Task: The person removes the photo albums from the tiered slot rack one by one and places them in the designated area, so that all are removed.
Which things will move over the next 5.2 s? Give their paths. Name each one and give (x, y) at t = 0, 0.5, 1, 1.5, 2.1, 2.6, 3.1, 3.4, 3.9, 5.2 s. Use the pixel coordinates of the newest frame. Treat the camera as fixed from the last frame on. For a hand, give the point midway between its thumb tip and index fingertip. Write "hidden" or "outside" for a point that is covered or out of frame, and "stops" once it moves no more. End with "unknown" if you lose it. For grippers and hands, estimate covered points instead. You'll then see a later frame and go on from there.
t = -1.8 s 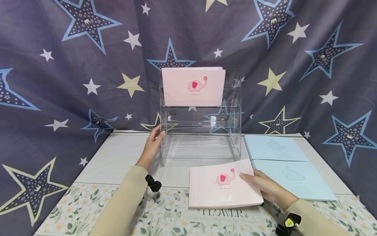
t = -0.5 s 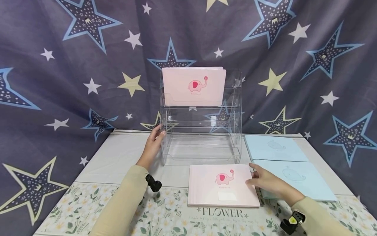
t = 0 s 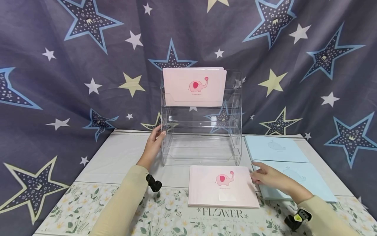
right hand: (247, 168) (245, 161) (243, 143) (234, 125) (226, 97) (223, 83) (220, 78) (216, 78) (216, 80) (207, 84)

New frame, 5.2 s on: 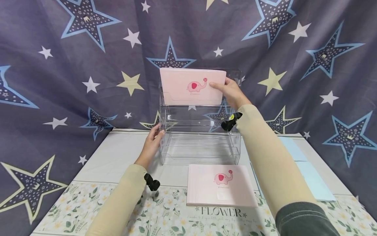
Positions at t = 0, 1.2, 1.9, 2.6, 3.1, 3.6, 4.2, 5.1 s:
pink elephant photo album: (193, 87) (198, 80) (208, 86) (214, 118) (215, 139) (211, 162) (199, 176) (172, 181)
right hand: (206, 83) (211, 75) (222, 80) (228, 106) (227, 125) (219, 145) (208, 159) (183, 167)

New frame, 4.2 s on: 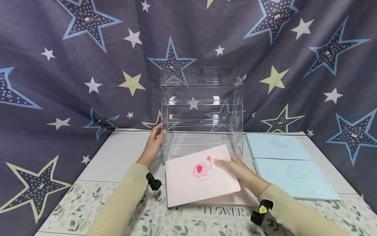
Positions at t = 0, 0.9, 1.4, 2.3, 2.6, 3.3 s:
pink elephant photo album: (201, 175) (175, 180) (165, 179) (158, 181) stops
right hand: (210, 159) (185, 166) (176, 167) (173, 174) (172, 174) (183, 168)

